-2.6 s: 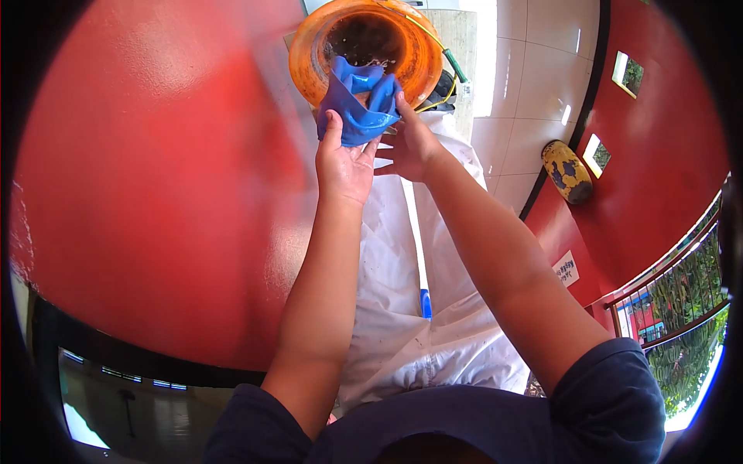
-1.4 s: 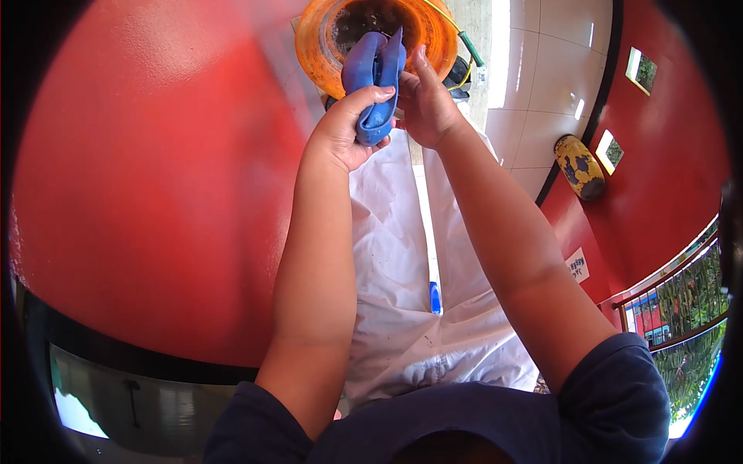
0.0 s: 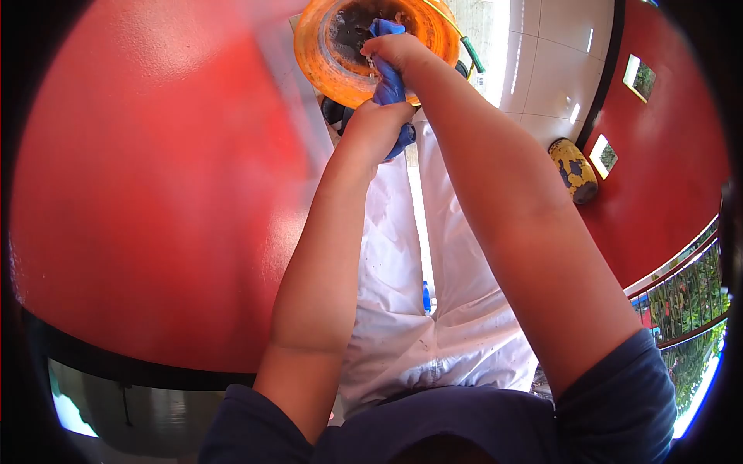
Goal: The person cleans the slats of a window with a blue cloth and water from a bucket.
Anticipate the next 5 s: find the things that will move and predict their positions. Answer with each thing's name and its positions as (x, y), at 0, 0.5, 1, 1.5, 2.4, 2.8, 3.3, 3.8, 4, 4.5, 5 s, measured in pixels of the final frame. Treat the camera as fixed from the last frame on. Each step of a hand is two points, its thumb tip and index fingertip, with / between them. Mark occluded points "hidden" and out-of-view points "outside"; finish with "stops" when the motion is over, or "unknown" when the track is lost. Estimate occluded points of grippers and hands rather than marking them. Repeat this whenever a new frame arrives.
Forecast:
blue cloth: (390, 86) (389, 79) (386, 101) (369, 136) (369, 117) (393, 130) outside hidden hidden hidden hidden
left hand: (410, 110)/(408, 115) (404, 108)/(397, 109) (388, 109)/(393, 117) (349, 96)/(381, 110) (354, 79)/(377, 71) (355, 96)/(387, 100) outside unknown
right hand: (359, 49)/(368, 51) (356, 44)/(368, 48) (401, 35)/(375, 45) (362, 97)/(383, 103) (363, 76)/(379, 89) (372, 117)/(387, 90) unknown

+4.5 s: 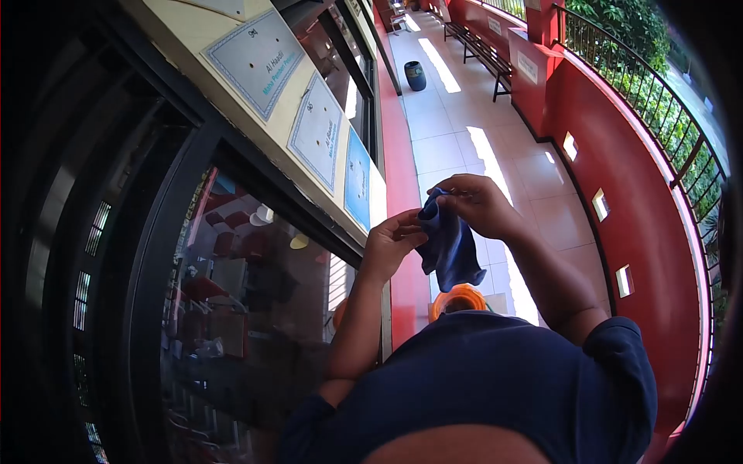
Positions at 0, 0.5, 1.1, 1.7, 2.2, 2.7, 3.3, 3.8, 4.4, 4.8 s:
blue cloth: (448, 244) (405, 217) (506, 164) (496, 205) (454, 200) (463, 207) (502, 233) (444, 288) (400, 349) (368, 344)
left hand: (419, 228)/(420, 216) (331, 188)/(332, 182) (500, 241)/(486, 168) (367, 297)/(344, 276) outside (170, 443)/outside (165, 443)/outside (167, 443)/outside outside unknown
right hand: (439, 200)/(433, 193) (475, 175)/(467, 171) (549, 148)/(561, 140) (434, 195)/(442, 193) (442, 126)/(414, 171) (446, 158)/(423, 189) (446, 230)/(449, 230) (404, 305)/(411, 286) (358, 348)/(356, 333) (316, 321)/(321, 313)

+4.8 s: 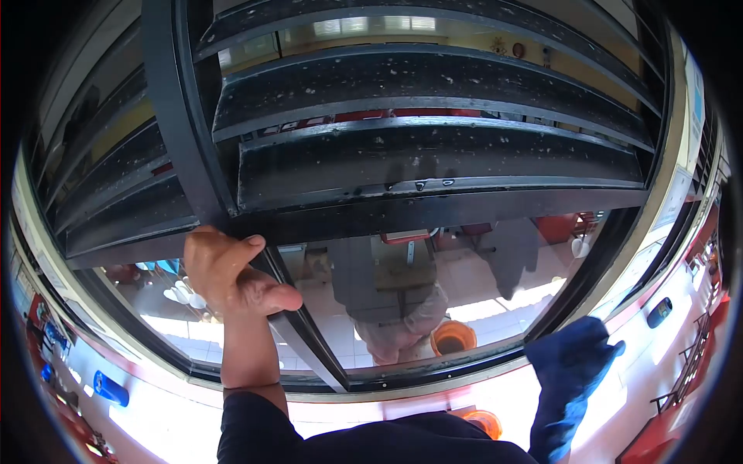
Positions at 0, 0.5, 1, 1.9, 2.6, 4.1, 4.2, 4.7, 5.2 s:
blue cloth: (571, 371) (582, 285) (335, 204) (345, 230) (405, 224) (627, 192) (620, 183) (657, 195) (654, 191)
left hand: (319, 304)/(255, 239) (287, 309)/(257, 285) (273, 323)/(256, 271) (214, 327)/(222, 260) (268, 291)/(262, 243) (309, 260)/(293, 233) (361, 266)/(334, 227) (520, 212)/(451, 148) (532, 208)/(456, 128)
right hand: (587, 330)/(582, 331) (569, 236)/(606, 213) (282, 271)/(274, 230) (280, 305)/(282, 246) (340, 286)/(357, 215) (564, 231)/(587, 183) (577, 217)/(589, 195) (620, 187)/(635, 191) (620, 197)/(631, 191)

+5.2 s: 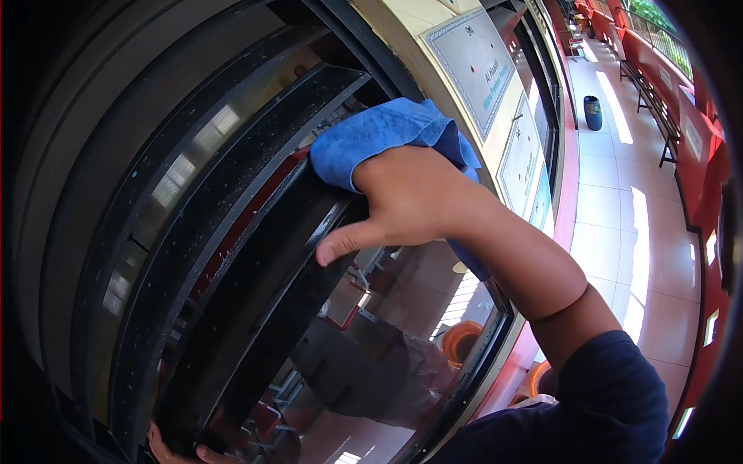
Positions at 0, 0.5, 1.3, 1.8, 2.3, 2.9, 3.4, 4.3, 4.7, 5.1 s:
blue cloth: (392, 139) (399, 156) (416, 176) (421, 165) (372, 193) (178, 445) (171, 460) outside outside outside
left hand: (203, 449)/(151, 425) (205, 457)/(155, 428) (202, 455)/(150, 433) (205, 449)/(156, 428) (210, 445)/(174, 437) outside/(184, 463) outside outside outside outside
right hand: (325, 255)/(369, 181) (316, 242)/(368, 197) (331, 199)/(369, 153) (333, 180)/(375, 150) (312, 247)/(330, 182) outside/(183, 444) outside/(196, 463) outside outside/(168, 463) outside

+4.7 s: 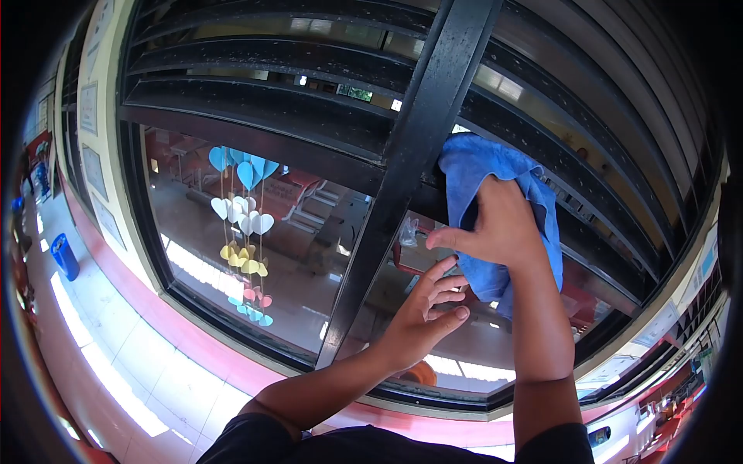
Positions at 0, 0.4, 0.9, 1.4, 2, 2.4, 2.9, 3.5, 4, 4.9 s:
blue cloth: (493, 195) (503, 205) (527, 275) (588, 313) (620, 313) (662, 300) (662, 235) (620, 215) (615, 215) (630, 220)
left hand: (464, 311)/(448, 258) (464, 321)/(440, 255) (461, 341)/(407, 271) (531, 294)/(538, 275) (685, 287)/(702, 284) (616, 324)/(641, 321) (583, 166)/(598, 112) (604, 132)/(584, 98) (595, 122)/(573, 99) (598, 125)/(574, 98)
right hand: (425, 236)/(467, 180) (422, 240)/(466, 205) (463, 328)/(504, 246) (581, 271)/(585, 248) (595, 249)/(610, 233) (682, 252)/(689, 254) (665, 201)/(674, 180) (606, 194)/(625, 169) (607, 194)/(627, 170) (625, 196)/(632, 181)

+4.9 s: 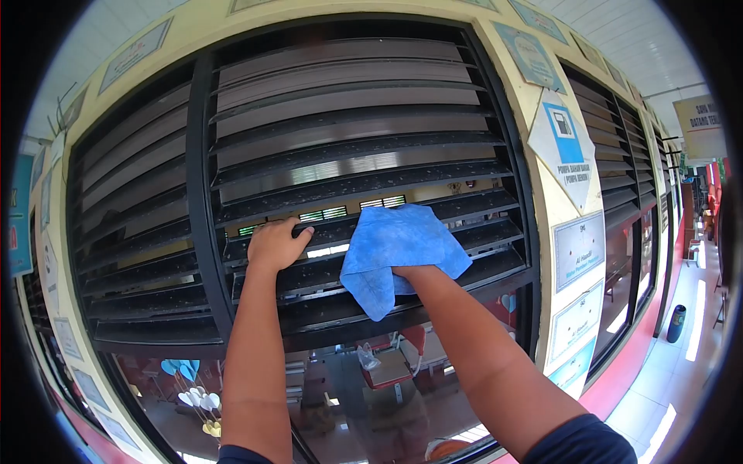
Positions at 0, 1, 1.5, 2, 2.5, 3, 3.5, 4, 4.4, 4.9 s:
blue cloth: (401, 249) (397, 253) (389, 255) (390, 254) (400, 241) (294, 151) (204, 150) (248, 131) (262, 122) (218, 125)
right hand: (373, 244)/(379, 224) (377, 253)/(382, 237) (373, 250)/(379, 237) (376, 253)/(380, 236) (381, 231)/(380, 212) (256, 134)/(261, 112) (184, 138)/(189, 127) (233, 127)/(236, 118) (232, 116)/(242, 115) (207, 125)/(214, 116)

